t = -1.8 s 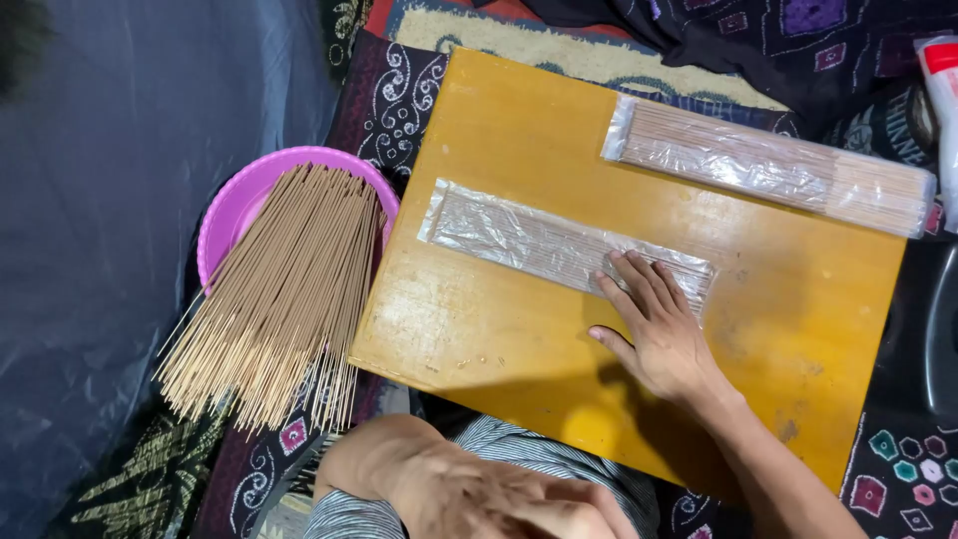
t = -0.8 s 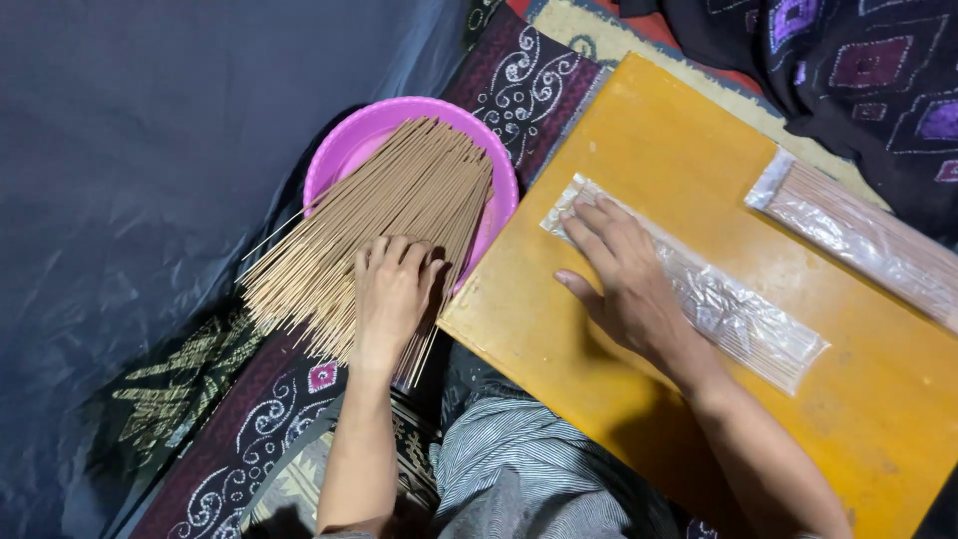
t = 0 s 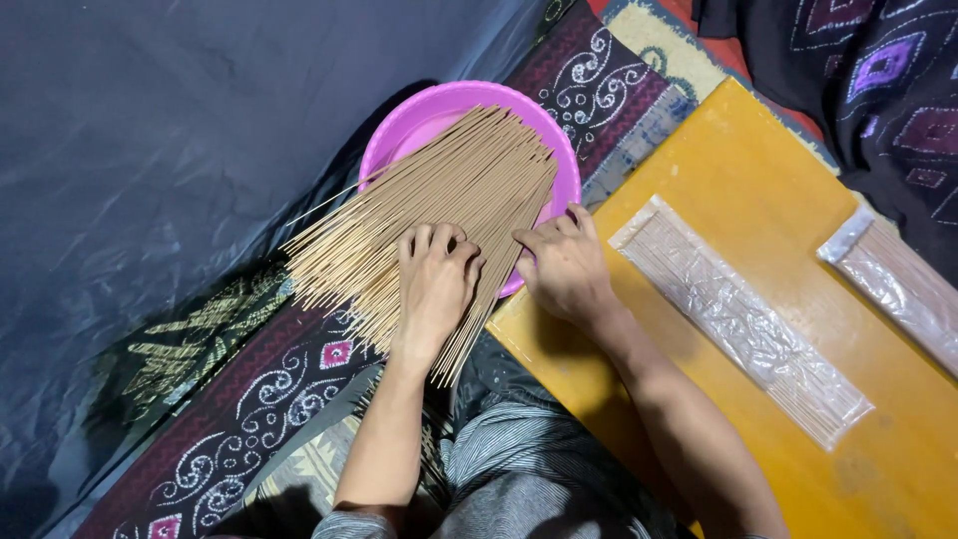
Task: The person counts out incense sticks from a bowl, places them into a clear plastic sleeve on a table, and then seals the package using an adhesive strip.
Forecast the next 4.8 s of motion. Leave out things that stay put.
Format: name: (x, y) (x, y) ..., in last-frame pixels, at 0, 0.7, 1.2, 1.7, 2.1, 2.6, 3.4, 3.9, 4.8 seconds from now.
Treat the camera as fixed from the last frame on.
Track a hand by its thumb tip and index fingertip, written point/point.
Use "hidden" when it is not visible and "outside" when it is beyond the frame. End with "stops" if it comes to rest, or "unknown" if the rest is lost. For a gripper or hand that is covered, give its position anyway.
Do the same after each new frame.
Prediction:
single incense stick: hidden hidden hidden hidden hidden (493, 276) (547, 265) (569, 298) (727, 383)
left hand: (483, 262)/(475, 257) (498, 283)/(486, 274) (497, 277)/(489, 274) (490, 273)/(487, 279) (484, 270)/(486, 278) (488, 271)/(492, 264) (487, 250)/(457, 208) (503, 250)/(467, 188) (621, 329)/(629, 268)
right hand: (525, 256)/(517, 234) (524, 260)/(512, 244) (524, 257)/(513, 242) (522, 257)/(506, 236) (518, 258)/(502, 231) (510, 255)/(502, 240) (528, 262)/(519, 260) (564, 303)/(555, 304) (712, 371)/(689, 349)

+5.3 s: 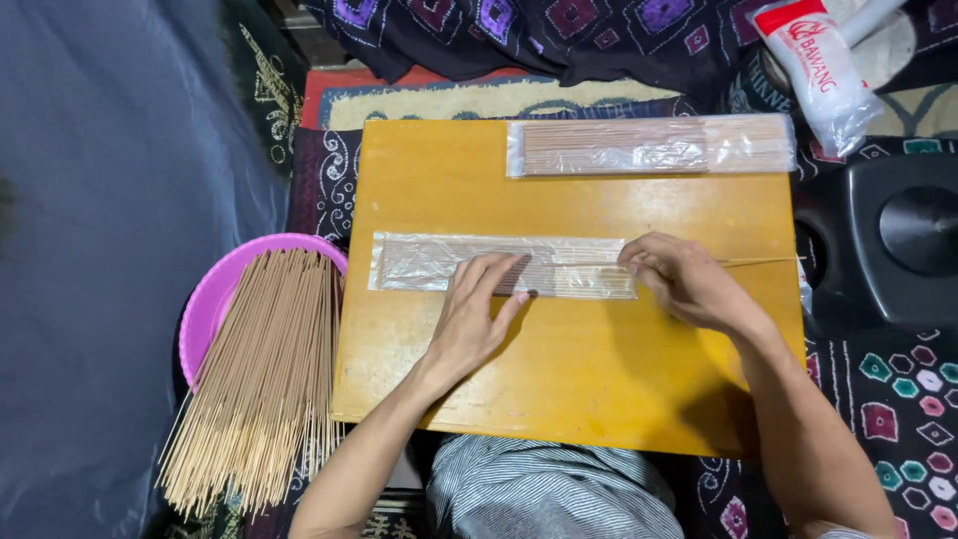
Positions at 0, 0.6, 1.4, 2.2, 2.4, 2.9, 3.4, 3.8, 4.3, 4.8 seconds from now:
single incense stick: (674, 264) (801, 256) (784, 255) (717, 244) (698, 239) (687, 239) (659, 242) (627, 242) (593, 247) (568, 247)
left hand: (527, 301)/(523, 256) (549, 287)/(534, 235) (546, 285)/(532, 233) (555, 287)/(542, 236) (558, 287)/(545, 233) (563, 285)/(546, 236) (565, 283)/(547, 231) (566, 282)/(546, 229) (542, 272)/(529, 239) (541, 276)/(531, 242)
right hand: (643, 273)/(622, 266) (743, 259)/(728, 251) (725, 261)/(714, 255) (662, 251)/(651, 245) (642, 246)/(638, 236) (660, 257)/(644, 236) (692, 247)/(683, 240) (682, 254)/(677, 243) (695, 253)/(690, 252) (682, 257)/(682, 252)

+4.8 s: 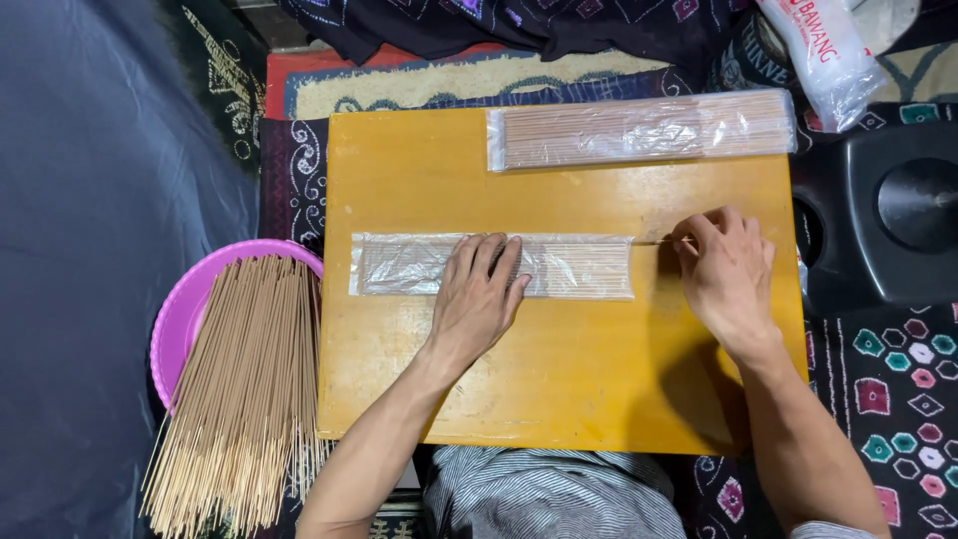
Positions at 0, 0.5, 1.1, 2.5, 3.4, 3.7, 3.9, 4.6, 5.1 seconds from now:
single incense stick: (557, 241) (507, 244) hidden hidden hidden hidden hidden hidden hidden
left hand: (529, 277)/(517, 240) (530, 281)/(520, 243) (529, 284)/(521, 244) (401, 334)/(361, 291) (322, 416)/(307, 417) (319, 411)/(312, 413) (314, 411)/(309, 407) (334, 410)/(322, 401) (329, 409)/(318, 393)
right hand: (676, 248)/(676, 242) (630, 255)/(633, 232) (580, 273)/(590, 249) (512, 312)/(508, 275) (305, 380)/(297, 364) (301, 382)/(303, 368) (299, 386)/(298, 371) (305, 374)/(310, 365) (318, 363)/(324, 362)

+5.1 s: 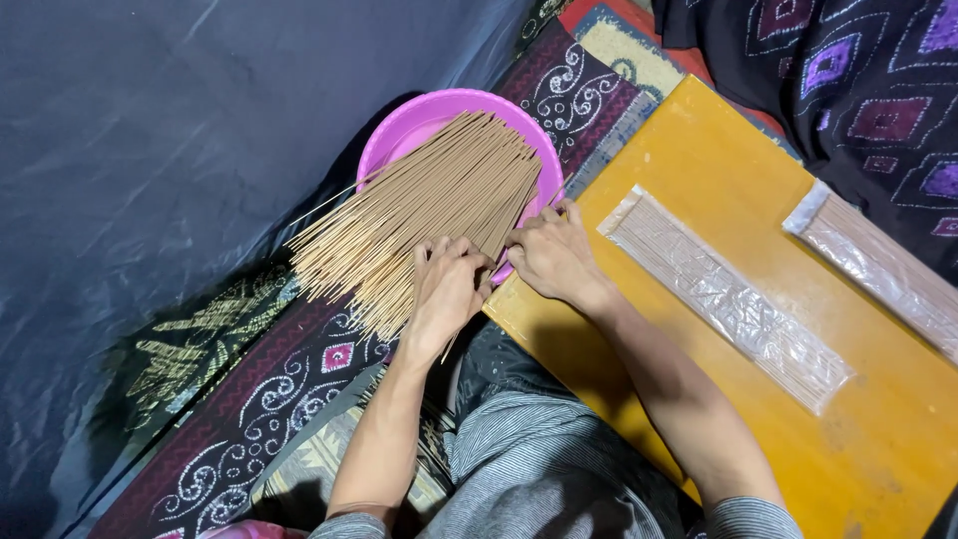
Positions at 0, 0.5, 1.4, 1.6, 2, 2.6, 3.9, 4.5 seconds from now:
clear plastic sleeve of incense sticks: (726, 298) (726, 298) (726, 298) (726, 298) (726, 298) (718, 292) (700, 280) (698, 287)
single incense stick: (495, 264) (506, 253) (599, 289) (674, 322) (821, 380) (929, 439) (936, 454) (889, 431)
left hand: (486, 290)/(491, 272) (498, 288)/(494, 277) (543, 317)/(545, 297) (594, 329)/(599, 310) (708, 342)/(721, 322) (750, 343)/(769, 298) (735, 330)/(751, 284) (727, 340)/(748, 297)
right hand: (518, 251)/(514, 253) (515, 242)/(508, 240) (595, 295)/(587, 284) (668, 332)/(666, 317) (806, 377)/(802, 357) (897, 415)/(901, 409) (890, 419)/(894, 415) (836, 399)/(843, 388)

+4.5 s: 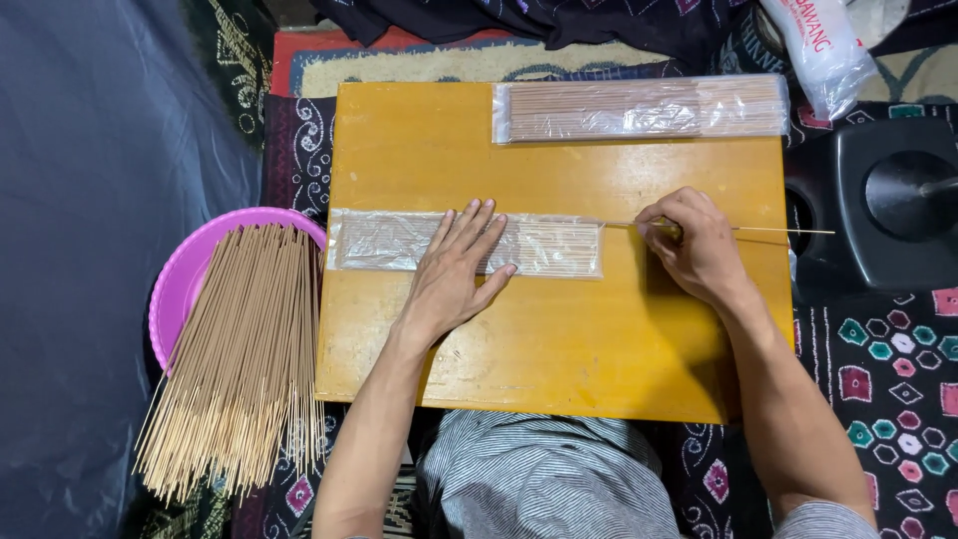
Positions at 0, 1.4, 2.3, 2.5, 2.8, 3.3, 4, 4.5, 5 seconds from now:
clear plastic sleeve of incense sticks: (464, 244) (493, 236) (514, 217) (518, 216) (518, 216) (517, 215) (514, 216) (514, 222) (512, 224)
single incense stick: (696, 228) (649, 226) (643, 214) (630, 215) (626, 212) (622, 211) (612, 207) (560, 202) hidden
left hand: (511, 270)/(502, 221) (538, 267)/(533, 216) (562, 247)/(555, 194) (558, 242)/(546, 191) (545, 239)/(537, 187) (546, 237)/(537, 192) (545, 238)/(536, 196) (546, 243)/(542, 205) (545, 248)/(545, 209)
right hand: (644, 234)/(639, 223) (630, 234)/(630, 222) (686, 226)/(689, 214) (715, 235)/(721, 223) (708, 230)/(712, 220) (720, 229)/(725, 221) (710, 220)/(716, 215) (676, 218)/(681, 207) (641, 222)/(652, 211)

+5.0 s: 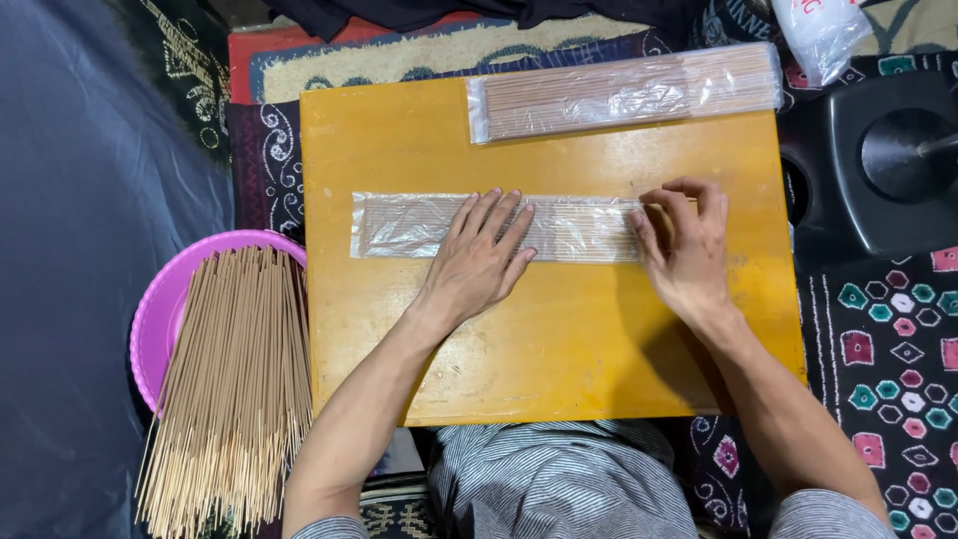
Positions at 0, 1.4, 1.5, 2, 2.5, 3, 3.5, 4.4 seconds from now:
clear plastic sleeve of incense sticks: (497, 228) (495, 231) (495, 232) (488, 232) (488, 233) (487, 235) (476, 237) (449, 247)
left hand: (534, 251)/(530, 208) (496, 234)/(465, 200) (496, 233)/(464, 201) (494, 231)/(465, 202) (496, 231)/(466, 201) (492, 234)/(464, 203) (409, 291)/(376, 258) (304, 399)/(283, 394)
right hand: (633, 216)/(643, 203) (611, 225)/(629, 207) (608, 226)/(627, 208) (583, 238)/(599, 216) (561, 255)/(581, 219) (561, 257)/(584, 219) (474, 267)/(473, 234) (294, 356)/(288, 355)

